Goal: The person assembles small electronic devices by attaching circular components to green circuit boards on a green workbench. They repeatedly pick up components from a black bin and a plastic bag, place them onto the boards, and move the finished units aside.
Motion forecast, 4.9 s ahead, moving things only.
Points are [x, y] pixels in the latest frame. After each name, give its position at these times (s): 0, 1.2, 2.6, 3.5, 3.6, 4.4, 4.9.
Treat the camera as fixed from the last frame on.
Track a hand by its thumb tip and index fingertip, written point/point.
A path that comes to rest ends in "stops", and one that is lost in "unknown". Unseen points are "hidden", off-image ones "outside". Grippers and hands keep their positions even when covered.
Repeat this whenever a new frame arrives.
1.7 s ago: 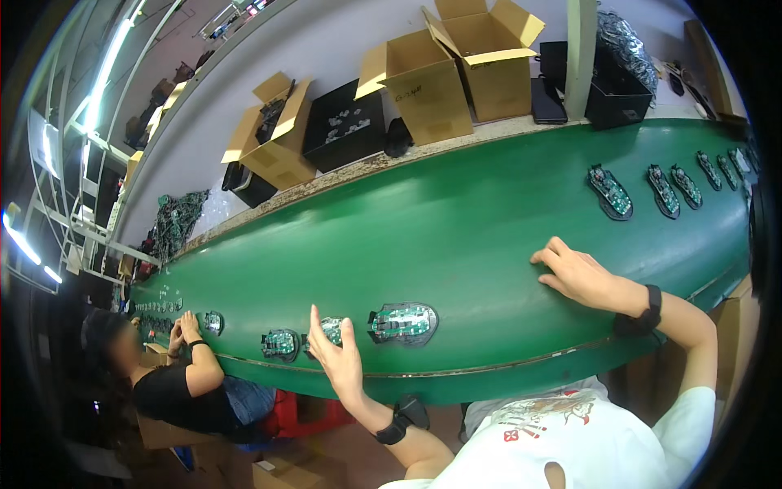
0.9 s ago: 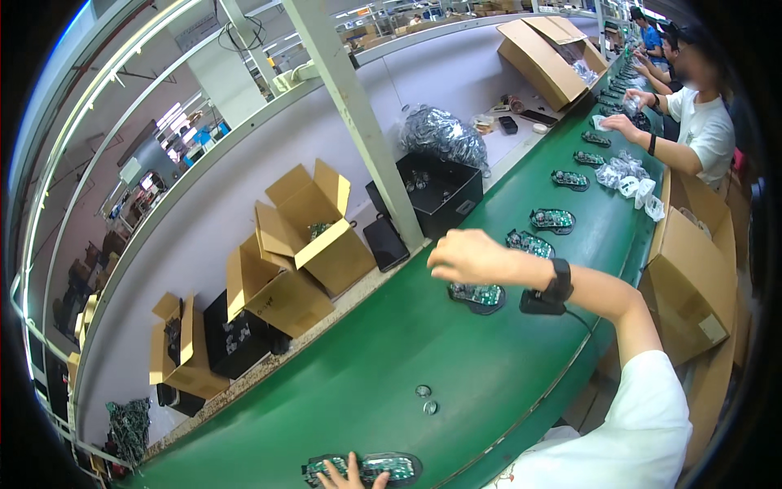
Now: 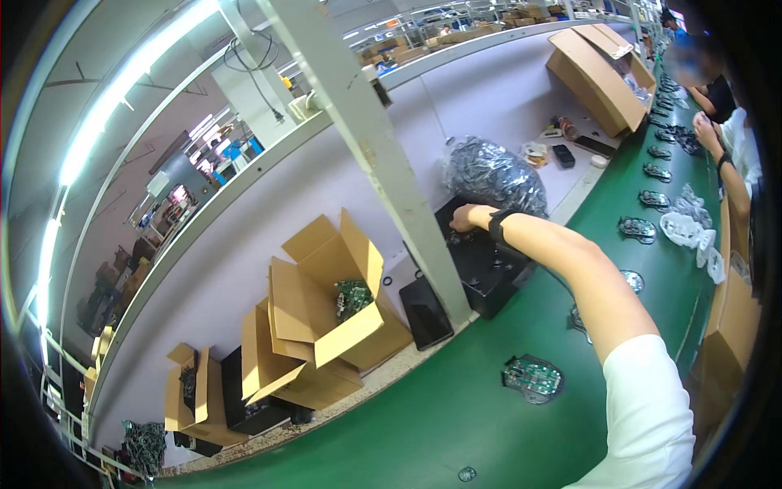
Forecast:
mouse base with green circuit board: hidden hidden outside outside outside [529, 483] [539, 485]
handful of scroll wheels: hidden [456, 294] [459, 454] [470, 460] stops
black and silver scroll wheel: hidden hidden hidden [497, 449] [497, 449] outside hidden
right hand: [449, 229]/[460, 223] [462, 314]/[445, 302] [471, 464]/[453, 445] [511, 447]/[484, 439] [510, 451]/[487, 443] outside outside

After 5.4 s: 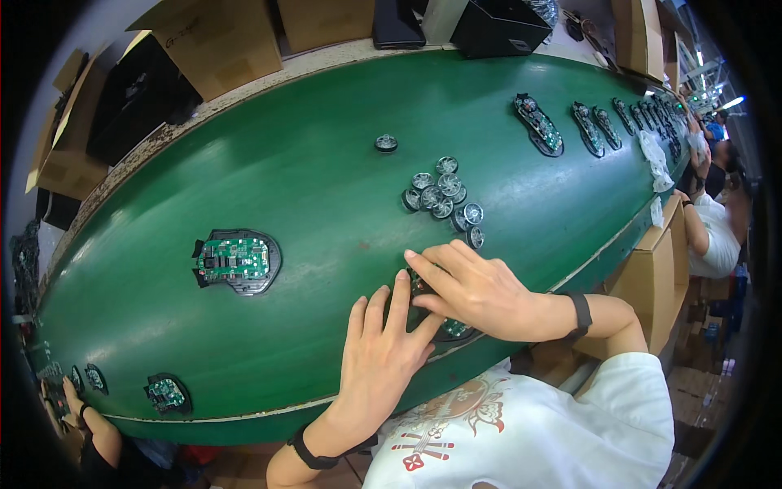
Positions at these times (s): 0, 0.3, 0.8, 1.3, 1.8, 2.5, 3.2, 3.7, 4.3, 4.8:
mouse base with green circuit board: [442, 311] [443, 302] [446, 302] [444, 301] [447, 292] [452, 292] [429, 307] [427, 306] [509, 120] [477, 118]
mouse base with green circuit board: [237, 260] [237, 260] [237, 260] [237, 260] [237, 260] [237, 260] [237, 260] [237, 260] [285, 270] [355, 313]
handful of scroll wheels: [442, 197] [442, 197] [442, 197] [442, 197] [442, 197] [442, 197] [442, 197] [442, 197] [442, 197] [459, 183]
black and silver scroll wheel: hidden hidden hidden hidden hidden hidden [402, 307] [402, 305] [490, 103] [464, 95]
left hand: [420, 345]/[443, 301] [421, 344]/[446, 302] [421, 344]/[448, 298] [422, 343]/[444, 300] [409, 349]/[414, 286] [409, 336]/[449, 287] [381, 351]/[428, 314] [305, 335]/[302, 259] [293, 321]/[277, 259] [356, 363]/[366, 313]
right hand: [427, 295]/[414, 258] [454, 295]/[430, 261] [455, 290]/[423, 262] [452, 294]/[427, 263] [458, 296]/[437, 271] [481, 305]/[477, 291] [459, 328]/[460, 314] [453, 348]/[452, 283] [504, 150]/[528, 112] [460, 229]/[481, 147]

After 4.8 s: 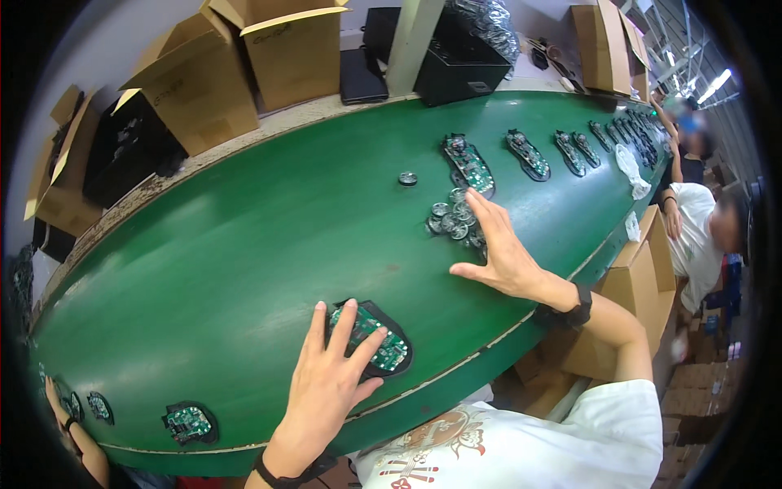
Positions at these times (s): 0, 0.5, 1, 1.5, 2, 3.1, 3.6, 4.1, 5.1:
mouse base with green circuit board: [370, 337] [378, 335] [383, 342] [388, 339] [387, 339] [391, 333] [375, 336] [375, 336] [380, 329]
handful of scroll wheels: [455, 220] [372, 222] [339, 242] [355, 229] stops
black and silver scroll wheel: hidden hidden hidden [355, 234] [363, 326] hidden [348, 336] [349, 337] [354, 331]
left hand: [373, 382]/[381, 335] [380, 371]/[389, 328] [375, 386]/[391, 339] [372, 386]/[389, 341] [370, 375]/[388, 339] [384, 379]/[395, 339] [353, 384]/[378, 344] [354, 386]/[381, 347] [360, 382]/[387, 341]
right hand: [456, 259]/[471, 187] [376, 241]/[364, 202] [361, 277]/[339, 220] [367, 245]/[356, 220] [384, 332]/[373, 310] [413, 335]/[383, 307] [428, 338]/[422, 328] [411, 350]/[407, 339] [423, 344]/[412, 331]

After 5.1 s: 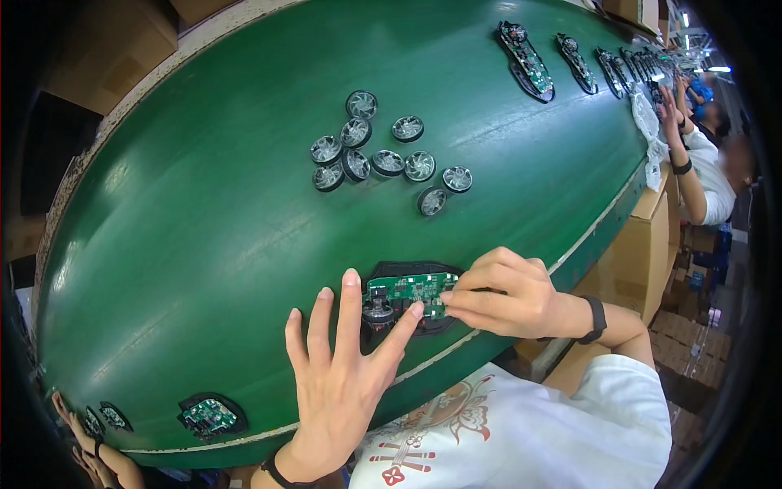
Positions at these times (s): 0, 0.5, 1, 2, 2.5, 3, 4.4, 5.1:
mouse base with green circuit board: [409, 297] [409, 294] [446, 268] [435, 59] stops
mouse base with green circuit board: [211, 414] [211, 414] [213, 403] [328, 335] [340, 331] [350, 338] [345, 334] [337, 328]
black and silver scroll wheel: [378, 312] [382, 306] [418, 266] [412, 33] stops
black and silver scroll wheel: hidden hidden hidden [419, 123] [311, 363] [274, 377] hidden [299, 334]
left hand: [383, 352]/[416, 308] [356, 379]/[355, 314] [243, 415]/[192, 396] [343, 379]/[341, 327] [341, 379]/[344, 334] [337, 376]/[345, 338] [333, 363]/[351, 328] [308, 373]/[344, 334]
right hand: [457, 304]/[448, 294] [459, 315]/[445, 293] [483, 307]/[478, 277] [424, 133]/[424, 103] [382, 312]/[353, 280] [337, 337]/[302, 312] [380, 330]/[336, 307] [380, 348]/[375, 338]

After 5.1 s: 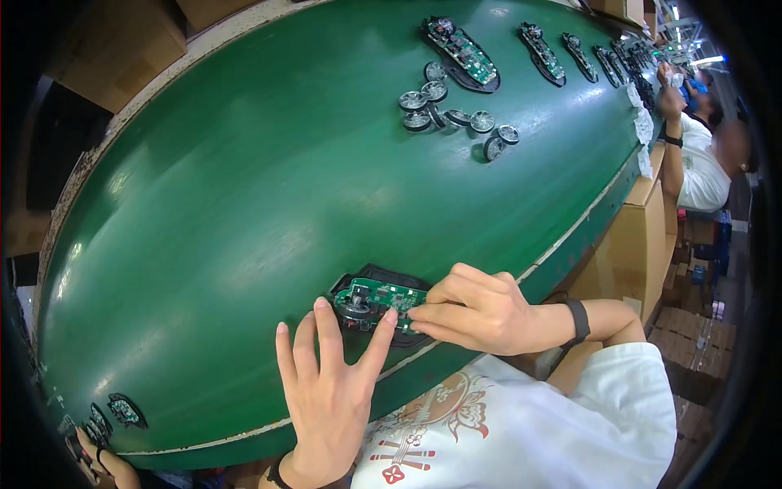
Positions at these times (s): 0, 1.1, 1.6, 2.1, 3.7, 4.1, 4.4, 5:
mouse base with green circuit board: [385, 304] [303, 131] [318, 126] stops
mouse base with green circuit board: [126, 411] [133, 399] [195, 370] [305, 333] [327, 317] [333, 315] [336, 311] [339, 306]
handful of scroll wheels: [447, 112] [447, 112] [437, 98] [443, 190] [420, 219] [438, 192] stops
black and silver scroll wheel: [356, 308] [283, 100] [297, 92] stops
black and silver scroll wheel: hidden hidden hidden hidden [397, 233] [316, 303] [319, 296] hidden
left hand: [350, 359]/[388, 312] [140, 388]/[114, 383] [238, 372]/[177, 332] [347, 354]/[315, 297] [332, 352]/[330, 316] [339, 345]/[336, 310] [341, 343]/[339, 308] [336, 338]/[339, 301]
right hand: [424, 324]/[420, 313] [328, 190]/[325, 141] [414, 114]/[414, 62] [438, 225]/[419, 186] [408, 257]/[373, 232] [330, 318]/[298, 287] [336, 299]/[305, 280] [337, 291]/[306, 269]

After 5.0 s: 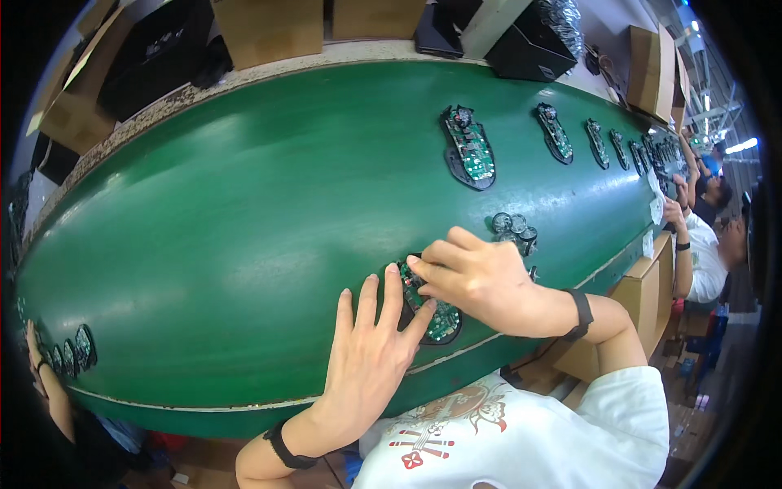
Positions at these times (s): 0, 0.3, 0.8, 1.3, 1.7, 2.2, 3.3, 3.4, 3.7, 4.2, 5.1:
mouse base with green circuit board: [431, 302] [425, 297] [422, 292] [420, 295] [415, 294] [421, 289] [424, 284] [423, 285] [424, 281] [404, 147] [402, 118]
handful of scroll wheels: [513, 233] [513, 233] [513, 233] [513, 233] [513, 233] [513, 233] [513, 233] [513, 233] [513, 233] [513, 224] [512, 210]
black and silver scroll wheel: hidden hidden hidden [402, 284] [395, 286] [404, 281] [407, 274] [406, 275] [409, 269] [388, 131] [388, 100]
left hand: [405, 342]/[427, 301] [405, 335]/[427, 293] [403, 336]/[427, 293] [394, 335]/[422, 297] [391, 333]/[419, 298] [395, 327]/[426, 293] [393, 321]/[428, 288] [393, 320]/[429, 288] [378, 316]/[404, 273] [313, 287]/[310, 247] [98, 309]/[85, 313]
right hand: [430, 290]/[413, 262] [450, 296]/[429, 266] [446, 300]/[428, 271] [458, 298]/[451, 281] [439, 317]/[440, 305] [443, 309]/[443, 303] [448, 308]/[447, 297] [448, 308]/[447, 297] [454, 314]/[449, 298] [431, 198]/[418, 167] [535, 216]/[545, 195]

